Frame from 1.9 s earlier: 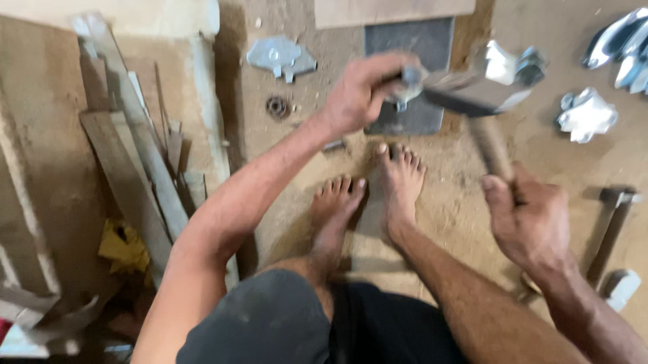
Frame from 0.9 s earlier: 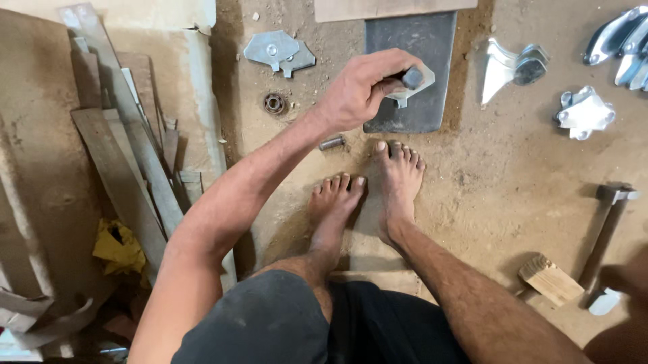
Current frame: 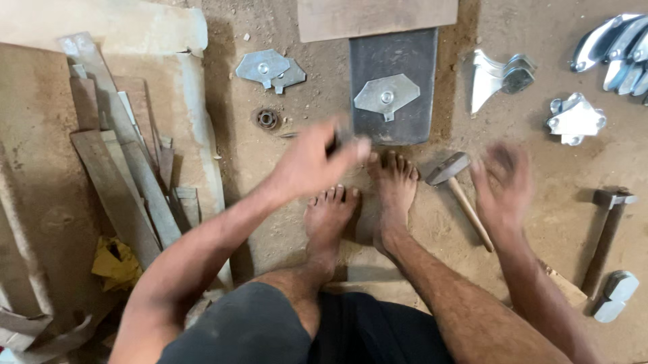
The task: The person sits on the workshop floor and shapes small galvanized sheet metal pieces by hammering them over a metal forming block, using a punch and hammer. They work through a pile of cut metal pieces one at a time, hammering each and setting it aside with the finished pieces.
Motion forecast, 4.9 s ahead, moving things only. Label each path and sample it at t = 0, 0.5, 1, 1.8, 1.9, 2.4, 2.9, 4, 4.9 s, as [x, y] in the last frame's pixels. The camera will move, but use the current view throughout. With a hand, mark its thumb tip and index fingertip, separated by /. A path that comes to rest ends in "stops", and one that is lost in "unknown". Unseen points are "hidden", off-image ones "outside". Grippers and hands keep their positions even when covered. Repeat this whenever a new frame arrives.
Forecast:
short thick steel punch: [339, 141] [306, 169] stops
galvanized plate with tab: [387, 96] [450, 108] [393, 155] [413, 187] [413, 189] [403, 181] [409, 177] [496, 141] [496, 141]
galvanized plate with tab: hidden hidden [384, 156] [396, 187] [390, 187] [379, 186] [359, 164] [389, 175] [391, 194]
left hand: [357, 151]/[349, 143] [365, 186]/[366, 178] [400, 184]/[404, 137] [397, 227]/[407, 175] [396, 226]/[405, 168] [390, 220]/[401, 153] [376, 192]/[366, 146] [381, 202]/[416, 160] [389, 205]/[396, 165]
right hand: [468, 167]/[495, 146] [439, 106]/[462, 86] [402, 197]/[425, 143] [400, 207]/[401, 160] [409, 204]/[408, 159] [420, 184]/[419, 172] [427, 180]/[428, 168] [394, 190]/[397, 174] [399, 203]/[400, 190]

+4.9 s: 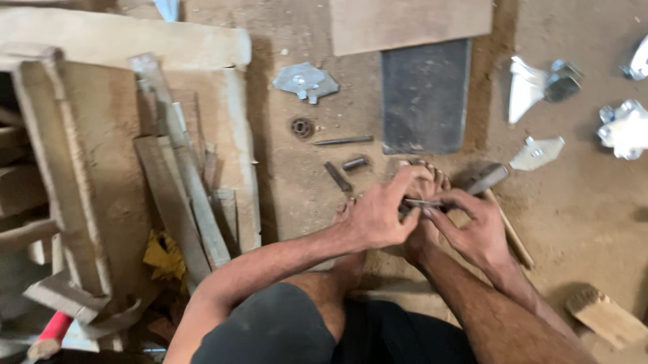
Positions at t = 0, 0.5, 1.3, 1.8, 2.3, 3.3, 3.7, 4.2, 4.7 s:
wooden-handled cross-peen hammer: [494, 199] [494, 199] [494, 199] [491, 198] [492, 197] [490, 196] [489, 186] [530, 217] [573, 174]
long thin steel punch: [343, 141] [343, 141] [352, 141] [380, 62] outside outside outside [448, 59] [451, 82]
galvanized plate with tab: [422, 203] [472, 179] [439, 85] stops
thin brown wooden sheet: [410, 21] [418, 45] [430, 82] stops
right hand: [431, 213]/[432, 199] [478, 185]/[483, 176] [461, 159]/[482, 134] [487, 226]/[507, 211] [489, 219]/[507, 206] [481, 213]/[498, 205] [437, 184]/[442, 171] [521, 244]/[526, 239] [564, 228]/[580, 210]

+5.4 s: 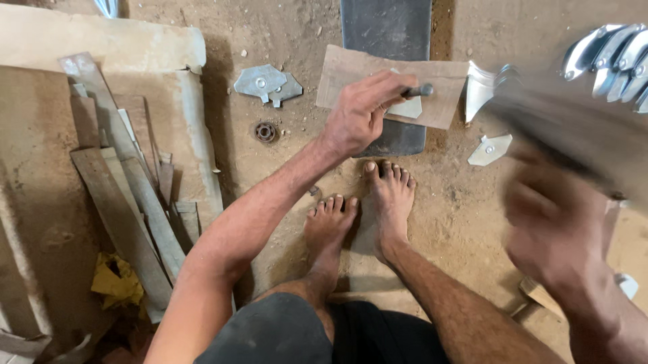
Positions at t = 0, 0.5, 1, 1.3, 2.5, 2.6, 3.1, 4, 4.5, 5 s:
wooden-handled cross-peen hammer: [562, 157] [510, 152] [503, 140] [623, 144] [506, 100] [528, 127] [518, 145] [449, 221] stops
long thin steel punch: [416, 91] [404, 60] [418, 81] [419, 81] [413, 77] [397, 47] [407, 92] [437, 77] [305, 4] [345, 34]
galvanized plate with tab: [490, 150] [490, 150] [490, 150] [490, 150] [490, 150] [490, 150] [490, 150] [490, 150] [494, 154] [394, 91]
galvanized plate with tab: [406, 106] [406, 106] [406, 106] [406, 106] [406, 106] [406, 106] [406, 106] [412, 102] [335, 23] [297, 19]
left hand: [385, 95]/[414, 81] [398, 74]/[412, 67] [391, 90]/[419, 71] [394, 91]/[420, 72] [390, 76]/[419, 66] [390, 69]/[409, 54] [390, 101]/[412, 90] [381, 88]/[407, 70] [328, 27]/outside unknown
right hand: [504, 182]/[506, 162] [502, 198]/[498, 187] [506, 194]/[504, 181] [533, 187]/[522, 168] [514, 167]/[505, 168] [525, 181]/[513, 182] [520, 205]/[503, 198] [460, 228]/[472, 215] [485, 162]/[496, 137] [408, 123]/[393, 104]

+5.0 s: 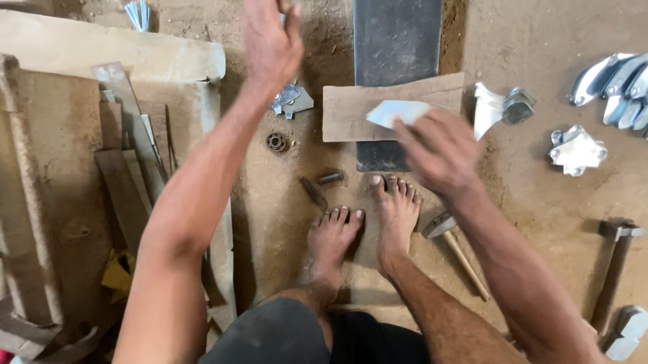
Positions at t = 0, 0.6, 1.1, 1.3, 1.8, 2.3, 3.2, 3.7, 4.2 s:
wooden-handled cross-peen hammer: [453, 245] [453, 245] [486, 231] [538, 219] [524, 177] [569, 201] [555, 181] [499, 168] [570, 203]
long thin steel punch: [358, 55] [408, 97] [419, 114] [416, 113] [396, 66] [418, 100] [409, 101] [389, 79] [415, 120]
galvanized plate with tab: [315, 41] [269, 35] stops
right hand: [415, 141]/[401, 123] [448, 219]/[464, 206] [488, 249]/[491, 247] [523, 237]/[519, 220] [532, 199]/[527, 199] [547, 198]/[522, 191] [555, 195]/[529, 200] [510, 196]/[510, 203] [543, 225]/[530, 234]

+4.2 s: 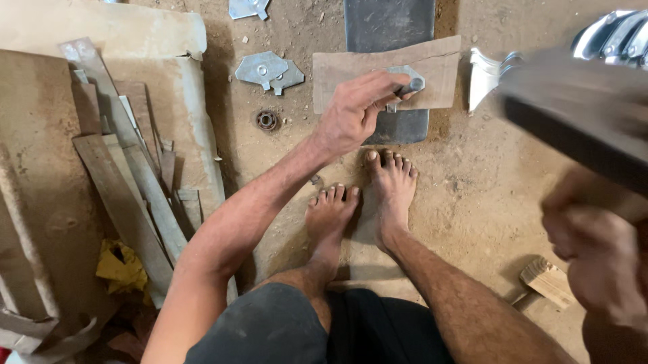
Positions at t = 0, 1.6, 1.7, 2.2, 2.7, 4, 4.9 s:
wooden-handled cross-peen hammer: [592, 142] [457, 176] [461, 181] [461, 181] [461, 181] [463, 177] [611, 193]
long thin steel punch: [409, 88] hidden hidden [260, 18] [402, 51] [417, 54] [425, 71]
galvanized plate with tab: [401, 81] hidden outside stops
galvanized plate with tab: [260, 68] [260, 68] [260, 68] [269, 67] [434, 123] [412, 78] [412, 78]
right hand: [543, 187]/[529, 197] [461, 186]/[474, 170] [467, 181]/[481, 168] [471, 143]/[490, 127] [427, 118]/[428, 80] [456, 193]/[480, 178] [558, 191]/[530, 171]

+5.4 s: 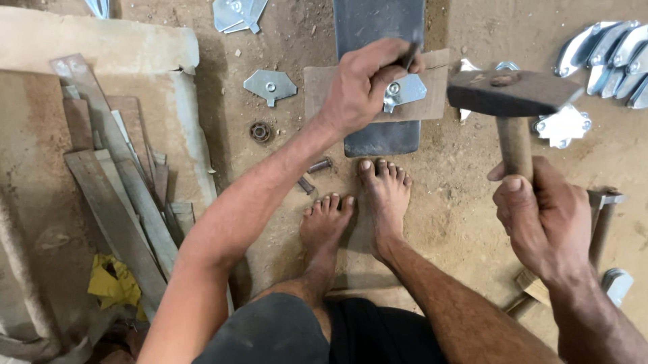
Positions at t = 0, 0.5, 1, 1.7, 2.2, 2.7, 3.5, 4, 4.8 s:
wooden-handled cross-peen hammer: [513, 123] [603, 116] [500, 104] [531, 116] [521, 129] [515, 175] [451, 181] [452, 185] hidden
long thin steel punch: [410, 55] [420, 68] [404, 62] [389, 37] [410, 88] [393, 65] [356, 19] outside [272, 21]
galvanized plate with tab: [402, 91] [402, 91] [402, 91] [402, 91] [402, 91] [402, 91] [376, 46] outside outside
left hand: [401, 66]/[415, 56] [394, 75]/[421, 62] [390, 71]/[407, 58] [391, 64]/[406, 54] [379, 96]/[411, 80] [388, 80]/[404, 68] [365, 43]/[351, 14] outside [273, 68]/[263, 51]
right hand: [517, 181]/[502, 182] [579, 180]/[541, 181] [506, 165]/[496, 173] [524, 172]/[513, 183] [531, 197]/[515, 207] [507, 209]/[500, 213] [451, 204]/[467, 197] [452, 207]/[467, 197] [364, 131]/[371, 116]

